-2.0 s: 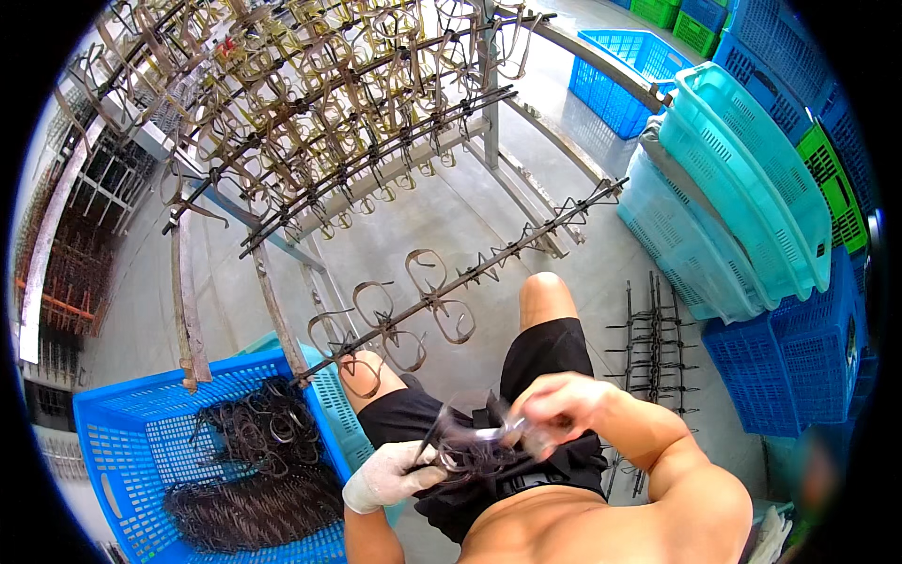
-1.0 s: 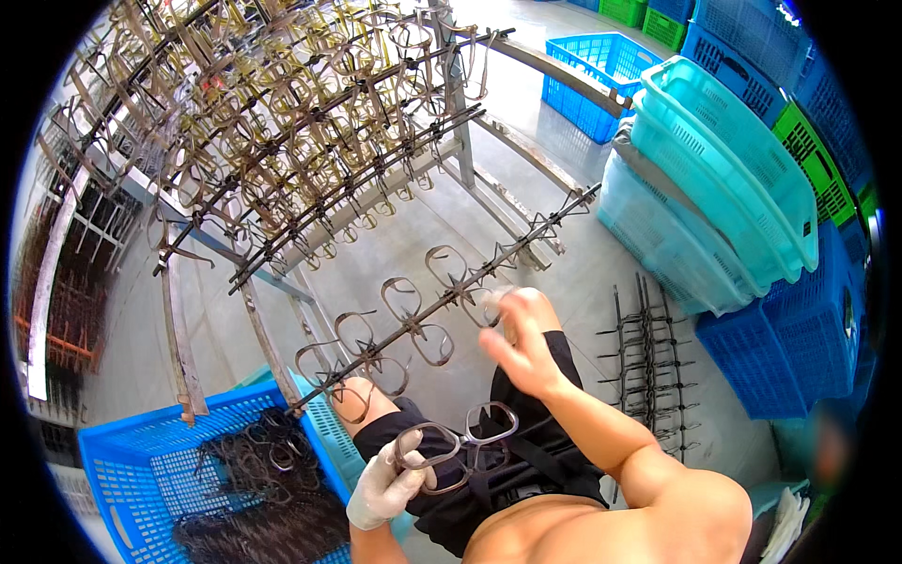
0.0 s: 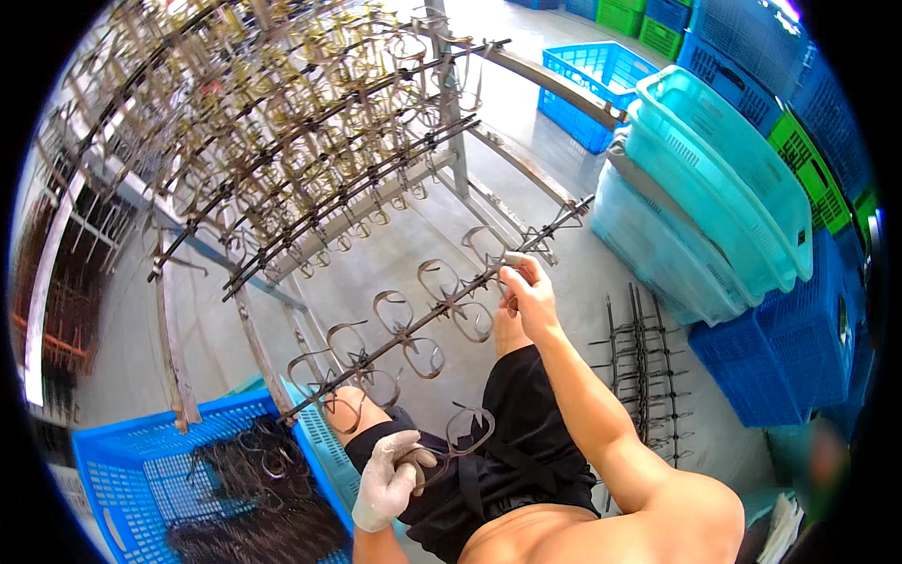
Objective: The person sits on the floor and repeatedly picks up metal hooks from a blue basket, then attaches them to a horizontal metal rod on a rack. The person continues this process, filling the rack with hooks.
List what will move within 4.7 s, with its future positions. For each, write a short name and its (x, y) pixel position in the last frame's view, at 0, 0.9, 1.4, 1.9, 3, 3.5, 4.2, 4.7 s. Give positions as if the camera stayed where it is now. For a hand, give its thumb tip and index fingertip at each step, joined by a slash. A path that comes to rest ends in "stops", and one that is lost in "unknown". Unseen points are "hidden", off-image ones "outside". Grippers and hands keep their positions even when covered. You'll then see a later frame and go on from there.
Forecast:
black metal rod with clips: (444, 307) (444, 307) (444, 307) (444, 307) (468, 295) (489, 281) (494, 278) (486, 283)
brown eyeglass frame: (448, 444) (550, 245) (532, 240) (532, 240) hidden hidden hidden hidden
brown eyeglass frame: hidden (274, 431) (270, 487) hidden hidden hidden hidden hidden
left hand: (410, 469)/(413, 435) (273, 454)/(266, 449) (271, 488)/(280, 475) (280, 442)/(261, 441) (306, 419)/(310, 409) (309, 404)/(315, 402) (310, 400)/(312, 396) (311, 403)/(318, 404)
right hand: (504, 272)/(505, 263) (558, 245)/(561, 246) (548, 253)/(562, 232) (597, 317)/(592, 307) (588, 222)/(587, 224) (575, 215)/(574, 218) stops

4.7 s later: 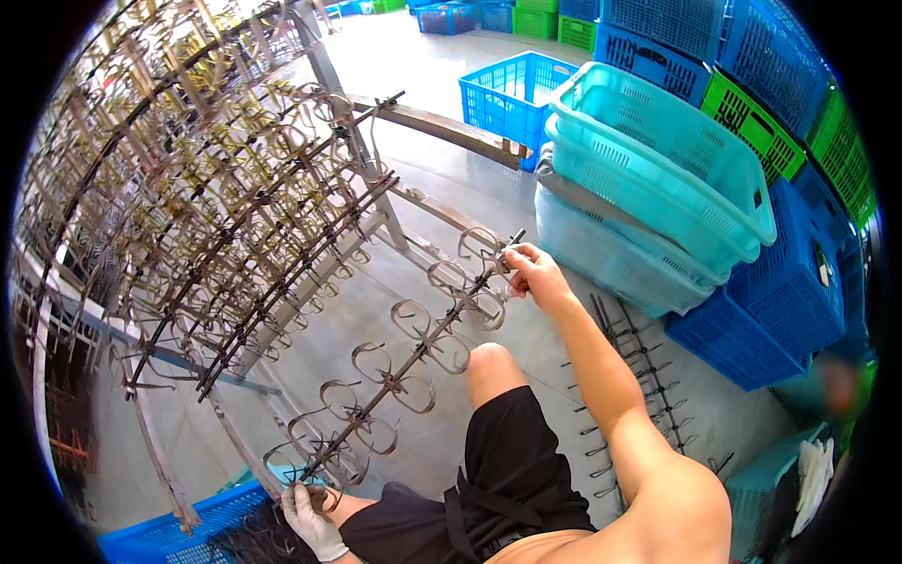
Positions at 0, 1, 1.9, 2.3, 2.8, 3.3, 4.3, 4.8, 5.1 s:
black metal rod with clips: (413, 360) (383, 388) (373, 402) (385, 386) stops
brown eyeglass frame: hidden hidden hidden hidden hidden (262, 525) (268, 471) (291, 484) (286, 478)
left hand: (295, 488)/(302, 487) (313, 475)/(318, 470) (295, 514)/(287, 506) (337, 459)/(323, 451) (336, 465)/(328, 459) (292, 519)/(280, 519) (283, 538)/(277, 536) (302, 538)/(299, 536) (289, 538)/(293, 537)
right hand: (508, 252)/(506, 257) (500, 244)/(495, 238) (562, 266)/(560, 256) (568, 242)/(574, 227) (577, 286)/(580, 263) (413, 484)/(394, 467) (298, 479)/(292, 456) (311, 483)/(316, 480) (302, 480)/(311, 472)

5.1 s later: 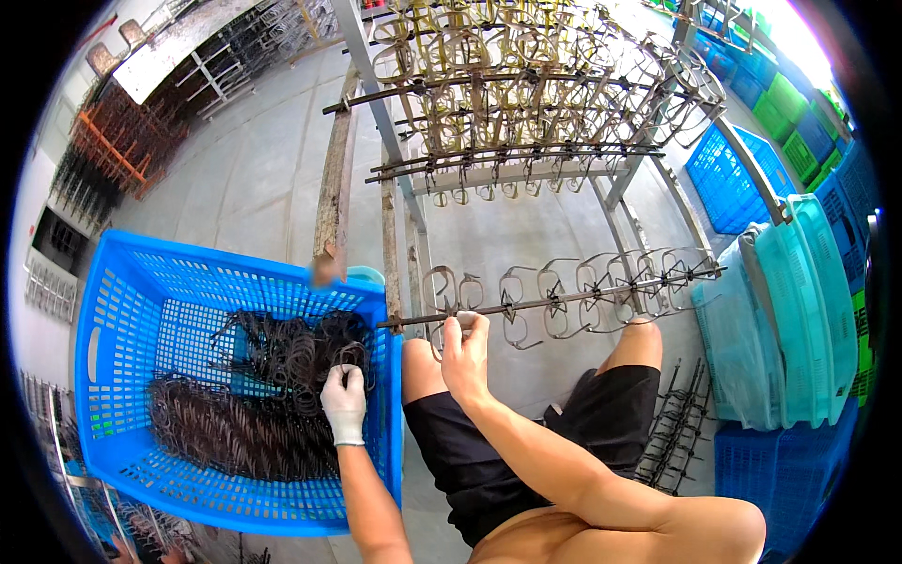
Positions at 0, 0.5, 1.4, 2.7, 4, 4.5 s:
brown eyeglass frame: (350, 360) (410, 374) (497, 302) stops
brown eyeglass frame: hidden hidden hidden (446, 416) (468, 414) (498, 399)
left hand: (354, 369)/(355, 370) (401, 388)/(396, 384) (365, 343)/(353, 350) (461, 413)/(440, 399) (477, 417)/(470, 403) (482, 404)/(479, 392)
right hand: (450, 321)/(456, 320) (509, 402)/(485, 393) (509, 314)/(503, 319) (582, 324)/(574, 305) (561, 279)/(555, 291) (545, 411)/(518, 414)

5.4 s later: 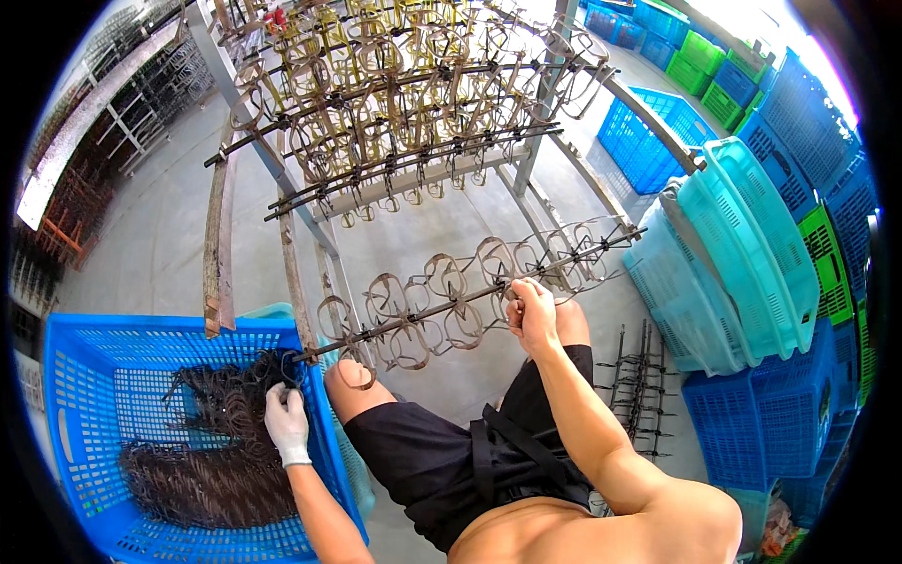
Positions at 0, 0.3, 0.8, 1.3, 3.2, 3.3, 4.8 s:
brown eyeglass frame: hidden (281, 382) (393, 421) (574, 262) hidden hidden hidden
bunch of brown eyeglass frames: hidden hidden hidden (242, 401) (445, 426) (452, 426) (272, 401)
left hand: (290, 390)/(285, 387) (278, 367)/(283, 367) (378, 430)/(367, 417) (257, 419)/(235, 406) (466, 444)/(446, 381) (471, 443)/(452, 380) (303, 383)/(292, 371)
right hand: (515, 281)/(513, 290) (525, 285)/(529, 276) (418, 438)/(394, 436) (587, 274)/(578, 262) (623, 259)/(611, 252) (609, 256)/(596, 252) (636, 239)/(622, 234)

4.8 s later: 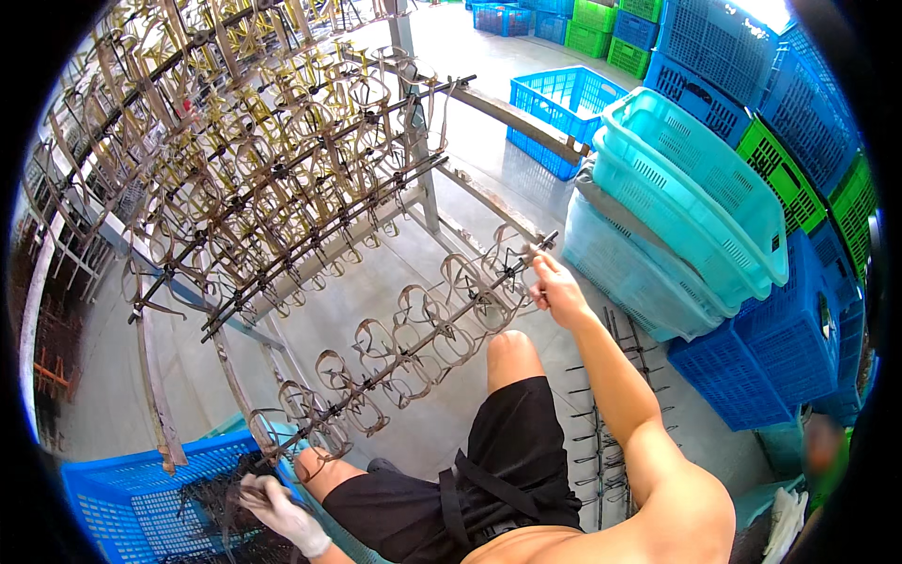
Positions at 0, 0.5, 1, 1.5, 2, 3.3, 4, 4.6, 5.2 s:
black metal rod with clips: (416, 348) (425, 342) (401, 350) (270, 299) hidden outside (193, 58) (193, 58) hidden
black metal rod with clips: hidden hidden hidden hidden hidden hidden (303, 257) (380, 270) (387, 362)
bunch of brown eyeglass frames: (247, 505) (264, 453) (273, 452) hidden hidden hidden (292, 398) (235, 349) (319, 443)
left hand: (266, 485)/(255, 477) (280, 458)/(262, 451) (292, 456)/(271, 445) unknown
right hand: (541, 256)/(527, 254) (527, 262)/(521, 271) (523, 264)/(519, 251) (652, 137)/(661, 113) outside outside (399, 193)/(413, 185) (451, 251)/(450, 265) (532, 249)/(530, 253)

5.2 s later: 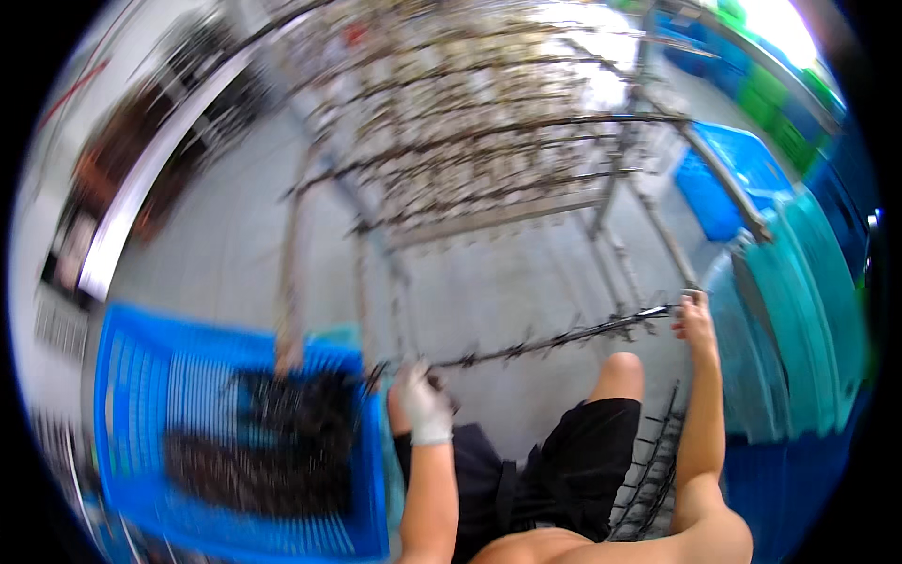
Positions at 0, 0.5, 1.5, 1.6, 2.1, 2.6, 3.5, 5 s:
bunch of brown eyeglass frames: (430, 388) (466, 448) hidden hidden hidden hidden hidden hidden
brown eyeglass frame: hidden hidden (464, 347) (452, 369) (439, 362) (433, 375) stops
brown eyeglass frame: hidden hidden (432, 484) (423, 488) (405, 480) (534, 437) (494, 350) (493, 356)
brown eyeglass frame: hidden hidden hidden hidden hidden hidden (332, 398) (548, 339)
left hand: (421, 357)/(423, 360) (472, 436)/(482, 433) (405, 469)/(401, 468) (387, 473)/(389, 475) (362, 477)/(361, 476) (358, 420)/(344, 416) (339, 403)/(333, 404) (351, 428)/(352, 422)
right hand: (691, 298)/(686, 299) (665, 327)/(684, 305) (499, 389)/(479, 370) (466, 379)/(460, 366) (444, 371)/(447, 365) (530, 458)/(507, 440) (498, 361)/(494, 363) (550, 349)/(560, 346)

